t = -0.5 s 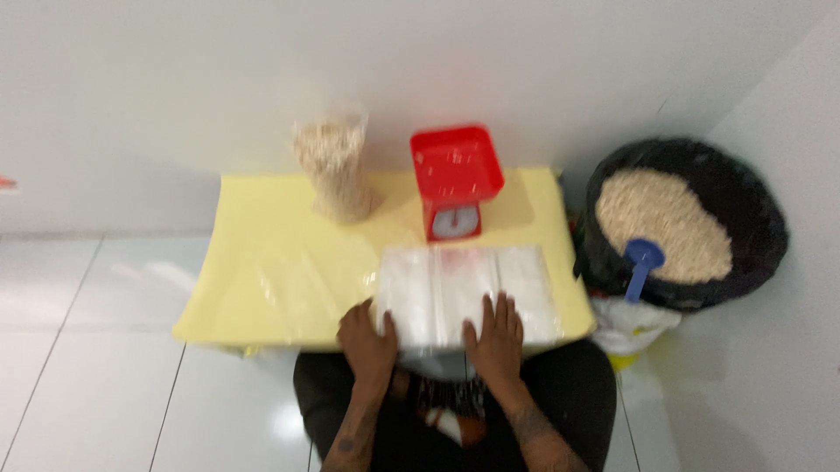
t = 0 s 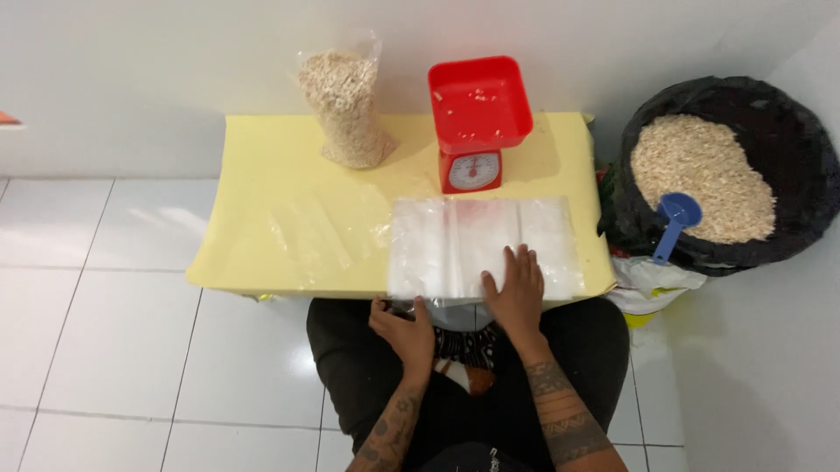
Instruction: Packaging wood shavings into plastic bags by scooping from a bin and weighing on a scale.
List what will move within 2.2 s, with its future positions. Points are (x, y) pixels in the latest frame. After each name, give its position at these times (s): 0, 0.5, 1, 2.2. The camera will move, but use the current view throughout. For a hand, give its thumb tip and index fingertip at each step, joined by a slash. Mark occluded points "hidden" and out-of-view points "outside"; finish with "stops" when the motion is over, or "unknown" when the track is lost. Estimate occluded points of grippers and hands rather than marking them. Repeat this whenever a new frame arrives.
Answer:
left hand: (420, 297)/(378, 294) (427, 274)/(412, 284) (457, 279)/(444, 268) (450, 275)/(424, 254)
right hand: (484, 272)/(508, 248) (481, 277)/(503, 251) (473, 251)/(484, 239) (464, 263)/(462, 256)

